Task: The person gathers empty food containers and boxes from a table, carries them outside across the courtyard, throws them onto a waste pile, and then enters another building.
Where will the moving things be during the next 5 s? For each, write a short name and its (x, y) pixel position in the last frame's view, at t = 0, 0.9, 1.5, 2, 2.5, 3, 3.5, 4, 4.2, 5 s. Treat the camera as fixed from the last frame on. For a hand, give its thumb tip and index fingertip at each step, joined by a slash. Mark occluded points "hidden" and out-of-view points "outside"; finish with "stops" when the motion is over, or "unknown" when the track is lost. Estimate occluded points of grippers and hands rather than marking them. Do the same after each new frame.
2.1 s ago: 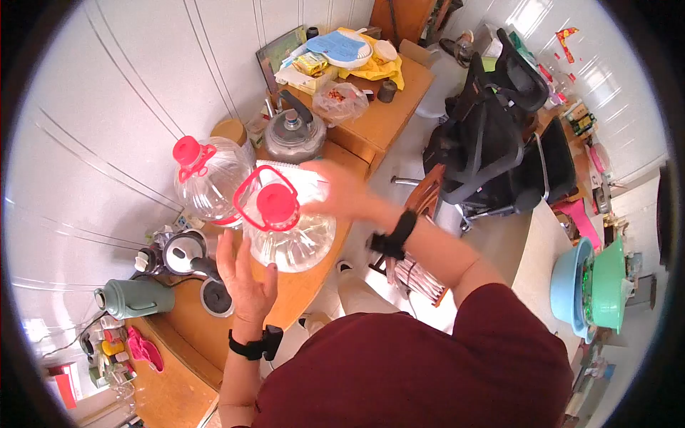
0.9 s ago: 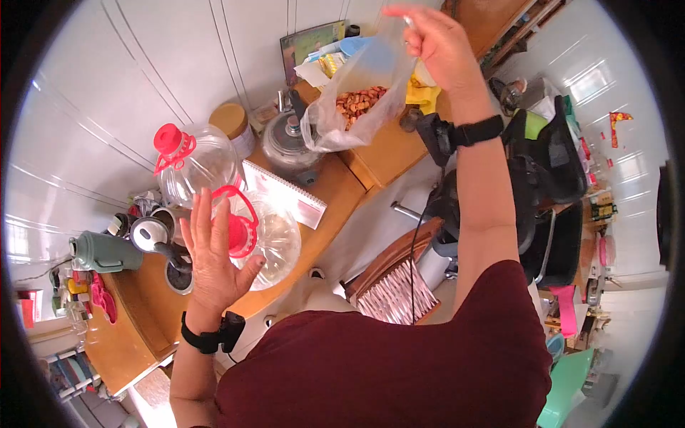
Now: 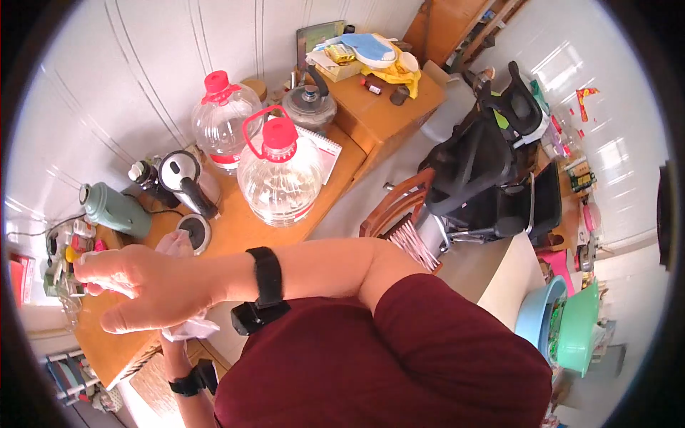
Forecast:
clear plastic bag of dried fruit slices: (182, 289) (232, 248) (210, 253) (196, 236) (197, 266) (195, 271) (204, 266) (191, 271) (191, 271) (200, 273)
small dark bottle with red cap: (371, 87) (371, 87) (368, 77) (365, 83) (348, 99) (242, 252) (233, 241) stops
left hand: (186, 312)/(176, 291) (208, 272)/(197, 261) (178, 264)/(179, 263) (156, 248)/(162, 258) (171, 273)/(173, 271) (184, 287)/(179, 282) (179, 261)/(177, 258) (225, 236)/(228, 235) (224, 237)/(225, 234) (206, 296)/(206, 296)
right hand: (111, 330)/(82, 273) (267, 197)/(238, 196) (372, 82)/(372, 80) (362, 83)/(365, 79) (356, 104)/(354, 86) (246, 261)/(245, 246) (248, 246)/(239, 229) (277, 243)/(266, 236) (277, 243)/(268, 240) (208, 263)/(207, 247)

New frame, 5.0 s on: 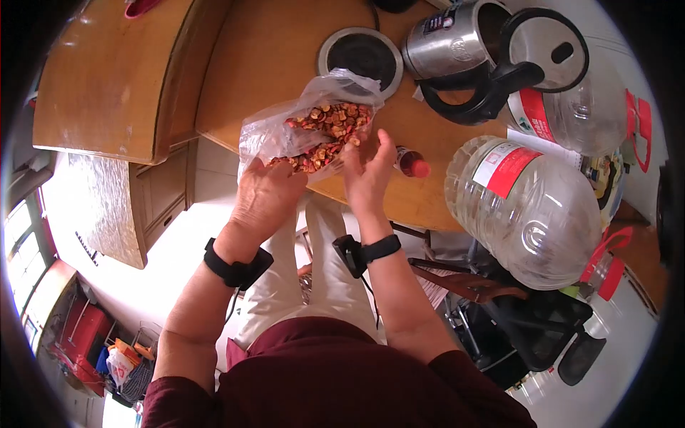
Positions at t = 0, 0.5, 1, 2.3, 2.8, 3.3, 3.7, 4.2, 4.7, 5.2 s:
clear plastic bag of dried fruit slices: (312, 128) (303, 132) (288, 131) (299, 145) (283, 145) (233, 214) (89, 191) (91, 85) (74, 94) (86, 94)
left hand: (293, 188)/(293, 188) (273, 185)/(277, 180) (260, 195)/(263, 192) (266, 182)/(265, 175) (224, 149)/(239, 133) (122, 236)/(142, 201) (23, 211)/(34, 187) (48, 94)/(61, 85) (58, 124)/(54, 86) (67, 151)/(57, 103)
right hand: (350, 143)/(383, 127) (358, 131)/(357, 133) (386, 132)/(376, 129) (315, 91)/(316, 93) (313, 91)/(306, 104) (253, 133)/(245, 154) (51, 172)/(65, 163) (89, 53)/(106, 49) unknown

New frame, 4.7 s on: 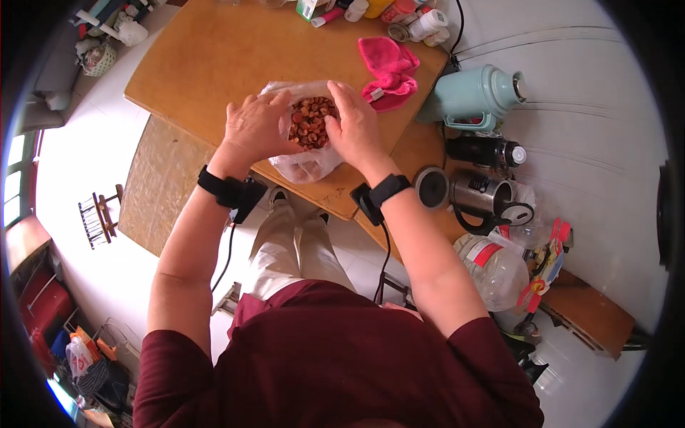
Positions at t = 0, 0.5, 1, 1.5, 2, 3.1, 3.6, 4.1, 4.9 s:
clear plastic bag of dried fruit slices: (306, 128) (300, 130) (303, 134) (302, 138) (304, 130) (303, 62) stops
pink cloth: (389, 73) (389, 73) (389, 73) (389, 73) (389, 73) (389, 73) (385, 80) (339, 150) (380, 129)
left hand: (293, 146)/(289, 99) (254, 162)/(261, 106) (273, 183)/(274, 168) (281, 179)/(270, 159) (272, 143)/(262, 117) (271, 81)/(266, 49) (264, 108)/(272, 73) (327, 219)/(356, 177) (399, 156)/(408, 123)
right hand: (332, 117)/(331, 89) (348, 138)/(338, 102) (343, 171)/(332, 169) (340, 182)/(346, 153) (326, 166)/(343, 126) (330, 88)/(346, 59) (375, 117)/(380, 97) (331, 212)/(329, 197) (432, 256)/(450, 259)

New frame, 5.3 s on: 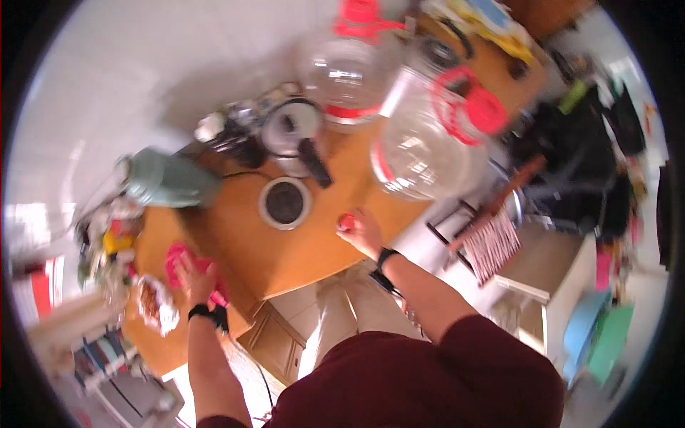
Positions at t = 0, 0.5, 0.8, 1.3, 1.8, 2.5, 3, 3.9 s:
small dark bottle with red cap: (346, 223) (196, 259) (138, 221) (136, 205) (136, 205) hidden hidden hidden
pink cloth: (190, 272) (190, 277) (191, 272) (194, 270) (203, 275) (489, 236) (516, 231) (481, 225)
wooden chair with woven seat: (489, 230) (489, 230) (489, 230) (489, 230) (489, 230) (489, 230) (503, 223) (477, 248)
left hand: (211, 268)/(182, 253) (214, 282)/(187, 268) (212, 280)/(190, 267) (215, 280)/(194, 266) (222, 286)/(208, 271) (505, 247)/(514, 230) (526, 241)/(536, 227) (518, 207)/(501, 219)
right hand: (341, 231)/(346, 219) (196, 270)/(187, 246) (139, 229)/(132, 209) (145, 232)/(138, 204) (305, 295)/(304, 283) (488, 248)/(471, 251) (482, 213)/(486, 214) (457, 298)/(467, 290)

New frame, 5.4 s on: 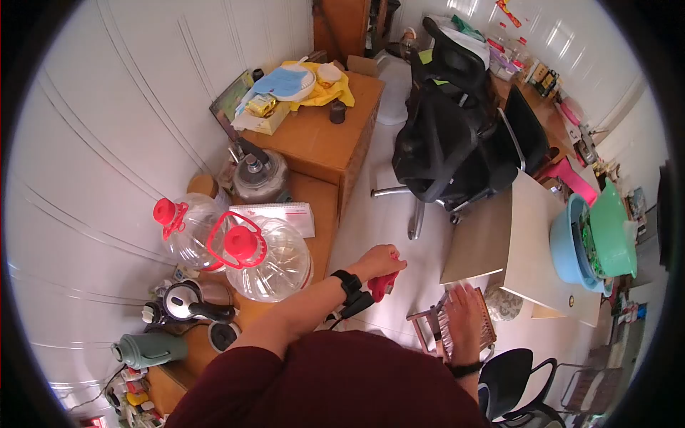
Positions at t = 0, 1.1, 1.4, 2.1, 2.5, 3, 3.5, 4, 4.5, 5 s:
pink cloth: (382, 284) (319, 183) (300, 156) (306, 131) stops
blue hand fan with white handle: (281, 82) (281, 82) (281, 82) (281, 82) (280, 78) (245, 58) (248, 60) (270, 53) (182, 74) (187, 115)
round white slotted plastic basket: (302, 83) (302, 83) (302, 83) (299, 84) (297, 84) (289, 83) (290, 81) (339, 26) (322, 20) (308, 28)
left hand: (404, 265)/(393, 259) (309, 126)/(308, 131) (292, 106)/(291, 109) (291, 95)/(279, 100) (274, 87)/(273, 88) (243, 78)/(240, 78) (245, 79)/(243, 79) (265, 65)/(264, 65) (171, 103)/(165, 104) (169, 133)/(165, 131)
right hand: (467, 299)/(467, 288) (320, 134)/(313, 133) (316, 136)/(314, 139) (309, 77)/(315, 77) (309, 75)/(310, 79) (312, 74)/(315, 77) (312, 72)/(313, 78) (356, 37)/(345, 40) (340, 32)/(330, 35) (333, 35)/(323, 40)

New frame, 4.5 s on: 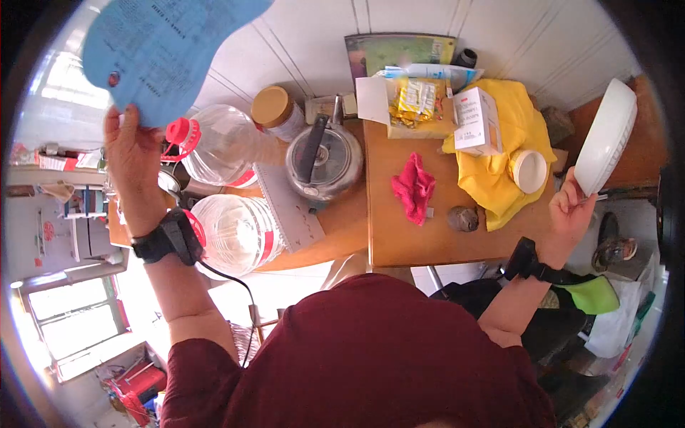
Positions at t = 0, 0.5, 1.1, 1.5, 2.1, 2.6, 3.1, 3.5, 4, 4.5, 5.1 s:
blue hand fan with white handle: (161, 48) (235, 60) (307, 67) (297, 61) (300, 90) stops
round white slotted plastic basket: (606, 137) (578, 117) (566, 134) (558, 129) (555, 133) (371, 138) (276, 193) (315, 188) (375, 217) stops
white printed carton: (477, 121) (477, 121) (477, 121) (477, 121) (477, 121) (477, 121) (476, 122) (498, 111) (585, 197) (547, 229) (554, 237)
left hand: (131, 105)/(131, 97) (198, 72)/(201, 63) (271, 57)/(282, 53) (262, 47)/(272, 42) (278, 59)/(281, 39) (290, 125)/(318, 120) (199, 195)/(226, 181) (250, 188)/(263, 174) (331, 194)/(338, 188) (329, 203)/(336, 192) (324, 197)/(333, 188)
right hand: (595, 191)/(583, 170) (580, 191)/(565, 169) (576, 210)/(562, 191) (573, 204)/(560, 188) (571, 208)/(557, 194) (437, 170)/(426, 181) (478, 133)/(499, 136) (496, 159)/(530, 133) (556, 213)/(575, 212) (522, 237)/(534, 241) (511, 185)/(510, 188)

